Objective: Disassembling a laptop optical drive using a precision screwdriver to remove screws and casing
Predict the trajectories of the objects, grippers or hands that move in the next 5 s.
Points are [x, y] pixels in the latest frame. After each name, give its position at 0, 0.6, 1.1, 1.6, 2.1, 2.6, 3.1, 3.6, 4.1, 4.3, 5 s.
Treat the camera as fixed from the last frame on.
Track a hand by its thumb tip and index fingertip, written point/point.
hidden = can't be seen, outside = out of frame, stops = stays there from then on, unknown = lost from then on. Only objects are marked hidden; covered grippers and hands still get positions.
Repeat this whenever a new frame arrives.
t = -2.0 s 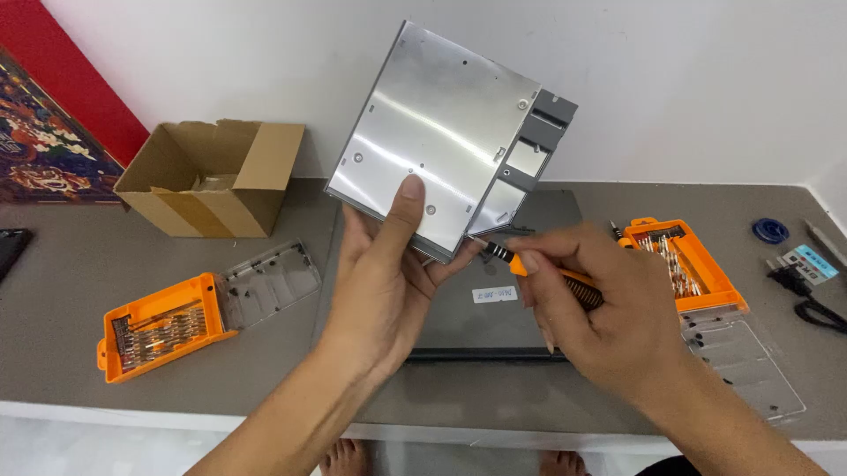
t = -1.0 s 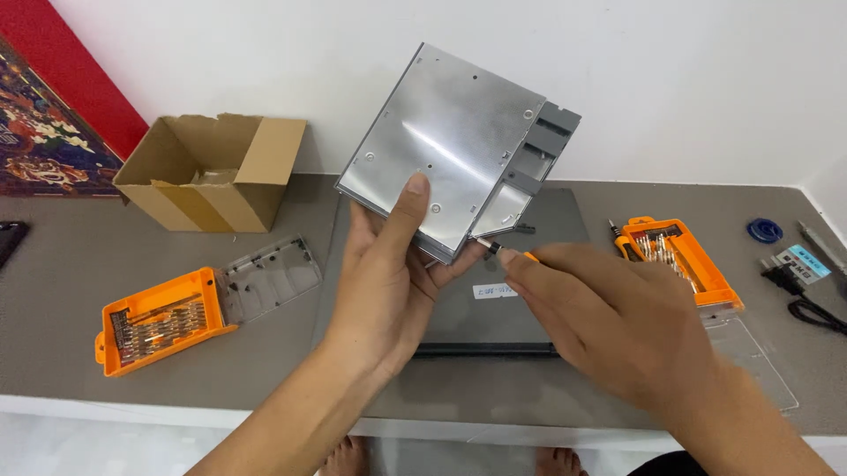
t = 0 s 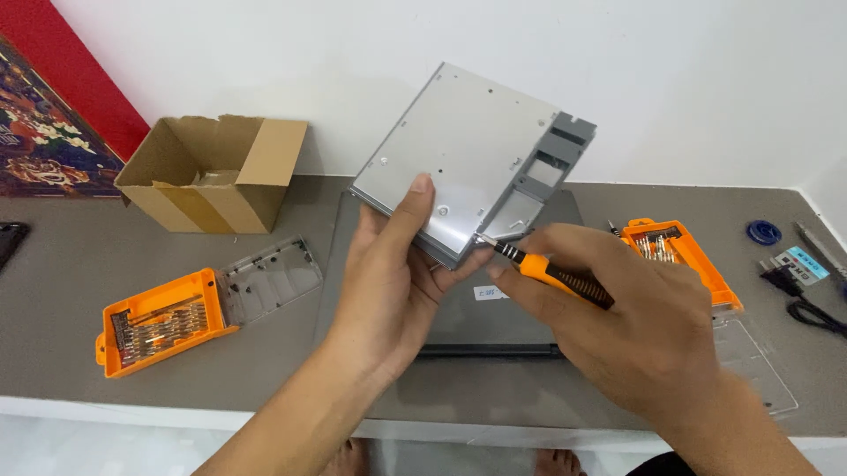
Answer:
silver and gray laptop optical drive: [466, 164] [474, 174] [470, 167] [452, 164] [451, 167] [443, 172] stops
orange and black precision screwdriver: [547, 271] [556, 276] [557, 265] [568, 258] [580, 288] [585, 316] [582, 318] [588, 326] [586, 323] [590, 321] [606, 306]
left hand: [422, 184]/[422, 164] [420, 182]/[431, 183] [414, 177]/[427, 176] [405, 179]/[411, 161] [406, 179]/[409, 164] [397, 182]/[403, 173] stops
right hand: [506, 274]/[537, 248] [537, 266]/[536, 250] [535, 267]/[536, 245] [555, 270]/[556, 235] [577, 259]/[554, 243] [574, 268]/[549, 279] [574, 273]/[552, 301] [583, 284]/[565, 323] [586, 280]/[565, 326] [592, 274]/[569, 327] [574, 307]/[592, 338]

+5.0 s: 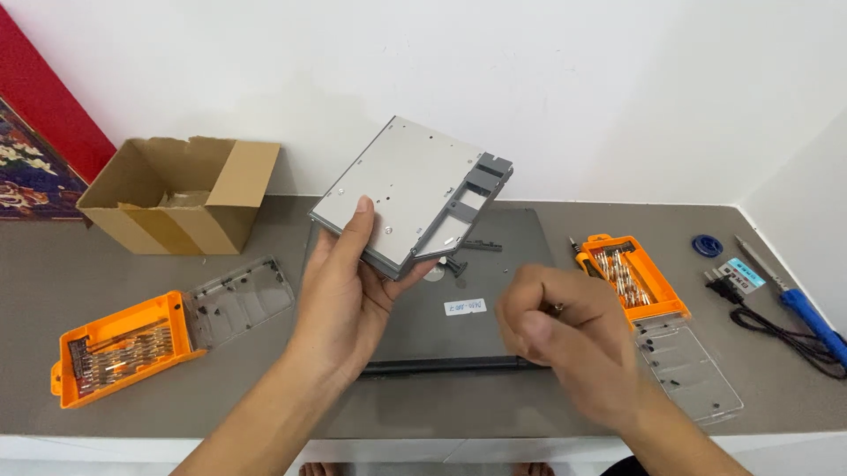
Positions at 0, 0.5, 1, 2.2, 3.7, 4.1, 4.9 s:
silver and gray laptop optical drive: [410, 194] [411, 194] [404, 187] [429, 174] [463, 204] [437, 183] [406, 171]
orange and black precision screwdriver: [551, 313] [540, 319] [505, 295] [493, 312] [489, 326] [493, 321] [483, 313]
left hand: [363, 204]/[371, 189] [365, 202]/[373, 189] [359, 207]/[364, 195] [379, 216]/[382, 187] [394, 218]/[426, 223] [379, 213]/[392, 190] [368, 221]/[360, 188]
right hand: [522, 314]/[541, 344] [498, 318]/[513, 335] [488, 312]/[473, 257] [501, 284]/[446, 315] [494, 292]/[450, 334] [498, 286]/[454, 335] [478, 307]/[455, 315]

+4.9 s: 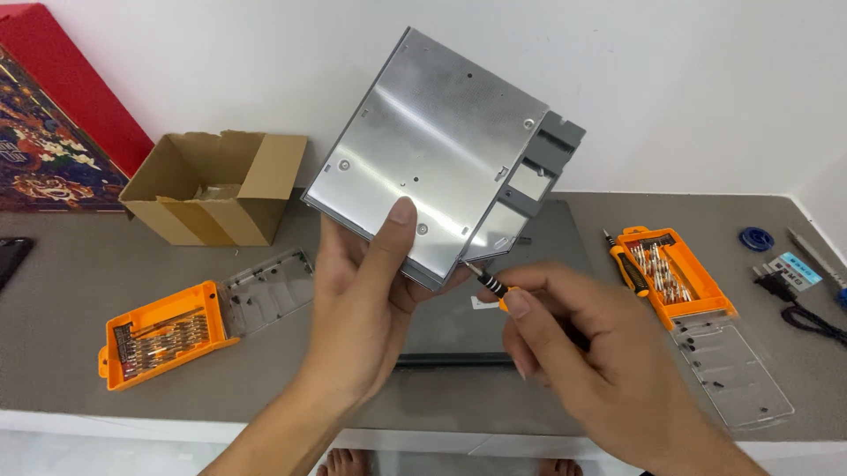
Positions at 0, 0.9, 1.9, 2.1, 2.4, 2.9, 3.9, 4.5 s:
silver and gray laptop optical drive: [439, 159] [472, 204] [468, 196] [446, 191] [446, 191] [458, 190] [478, 192] [479, 194]
orange and black precision screwdriver: [519, 307] [537, 291] [554, 277] [525, 284] [523, 284] [537, 283] [545, 270] [547, 272]
left hand: [402, 210]/[391, 177] [415, 216]/[433, 219] [410, 207]/[437, 200] [393, 204]/[412, 195] [391, 203]/[416, 197] [399, 203]/[424, 197] [407, 204]/[434, 207] [409, 208]/[432, 211]
right hand: [515, 300]/[489, 308] [526, 298]/[509, 289] [538, 274]/[511, 250] [499, 290]/[478, 272] [491, 281]/[474, 273] [502, 280]/[487, 266] [519, 267]/[513, 279] [517, 271]/[521, 281]

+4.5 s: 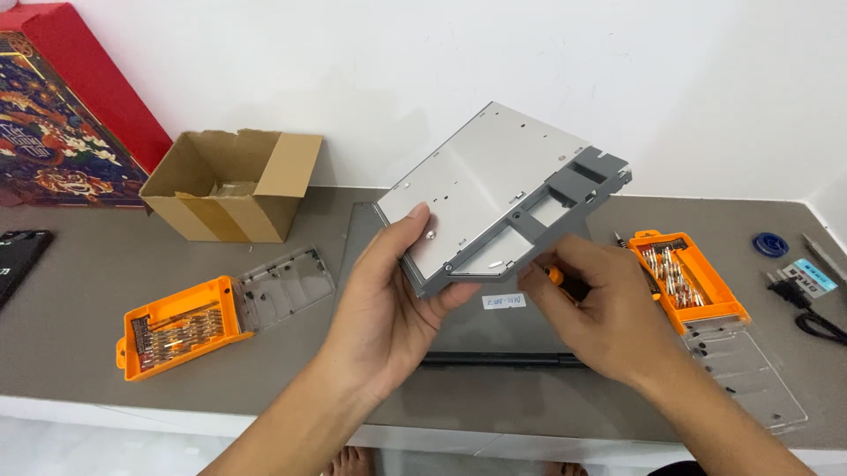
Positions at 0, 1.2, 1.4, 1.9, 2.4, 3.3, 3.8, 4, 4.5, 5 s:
silver and gray laptop optical drive: [495, 198] [457, 242] [482, 263] [454, 295] [448, 270] [445, 244] [418, 207] stops
orange and black precision screwdriver: [561, 278] [591, 281] [592, 298] [560, 310] [564, 319] [588, 262] [566, 271] [567, 273] [568, 273] [567, 280]
left hand: [425, 212]/[447, 214] [391, 206]/[413, 226] [418, 209]/[438, 237] [444, 231]/[444, 203] [444, 247]/[393, 156] [342, 168]/[481, 179] [400, 208]/[418, 198] [405, 212]/[418, 201] [404, 211]/[421, 196] [404, 208]/[427, 188]
right hand: [530, 276]/[534, 286] [594, 243]/[558, 217] [569, 271]/[536, 224] [521, 326]/[530, 271] [505, 336]/[499, 296] [541, 285]/[542, 218] [558, 269]/[527, 232] [560, 264]/[530, 238] [540, 276]/[525, 240] [556, 269]/[529, 237]

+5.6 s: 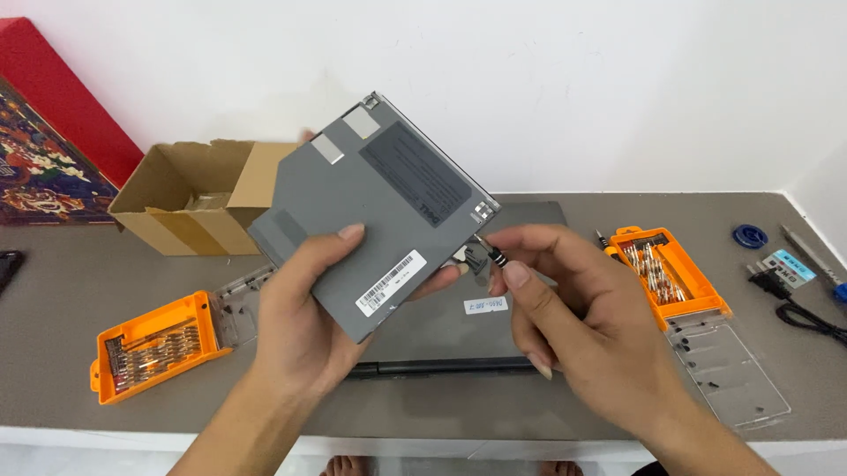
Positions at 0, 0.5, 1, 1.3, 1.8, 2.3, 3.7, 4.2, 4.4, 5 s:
silver and gray laptop optical drive: [373, 214] [357, 240] [382, 270] [395, 260] [404, 259] [407, 262] [414, 273] [412, 271] [414, 273] [413, 288]
orange and black precision screwdriver: [529, 284] [510, 302] [523, 302] [542, 300] [551, 293] [552, 295] [552, 299] stops
left hand: [358, 226]/[319, 139] [247, 176]/[313, 155] [364, 231]/[349, 169] [381, 227]/[358, 158] [391, 222]/[367, 162] [392, 228]/[369, 164] [399, 243]/[380, 181] [398, 238]/[380, 179] [401, 241]/[383, 183] [404, 247]/[398, 202]
right hand: [515, 270]/[489, 244] [499, 301]/[470, 277] [503, 305]/[476, 277] [523, 292]/[491, 274] [522, 295]/[499, 269] [522, 295]/[499, 274] [523, 299]/[501, 280] [525, 297]/[507, 272] [524, 297]/[507, 276] [525, 292]/[512, 268]

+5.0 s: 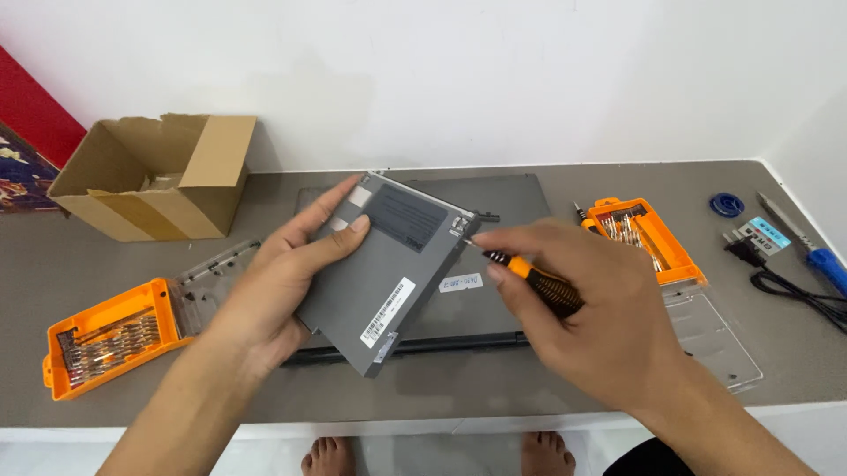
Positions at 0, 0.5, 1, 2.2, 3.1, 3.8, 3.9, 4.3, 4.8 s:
silver and gray laptop optical drive: [379, 268] [394, 297] [400, 284] [366, 199] [331, 282] [347, 305] stops
orange and black precision screwdriver: [529, 274] [546, 267] [553, 247] [476, 264] [514, 269] [447, 319] [437, 325] [406, 331] [299, 334]
left hand: [365, 224]/[362, 176] [392, 248]/[412, 213] [391, 238]/[407, 209] [325, 210]/[326, 191] [314, 280]/[285, 224] [341, 304]/[287, 278] [339, 301]/[286, 278] [321, 290]/[273, 291] [306, 357]/[320, 315]
right hand: [494, 269]/[480, 243] [490, 291]/[493, 244] [499, 266]/[503, 208] [457, 270]/[431, 194] [513, 246]/[497, 232] [442, 303]/[439, 272] [432, 306]/[426, 282] [407, 306]/[401, 284] [343, 282]/[336, 287]

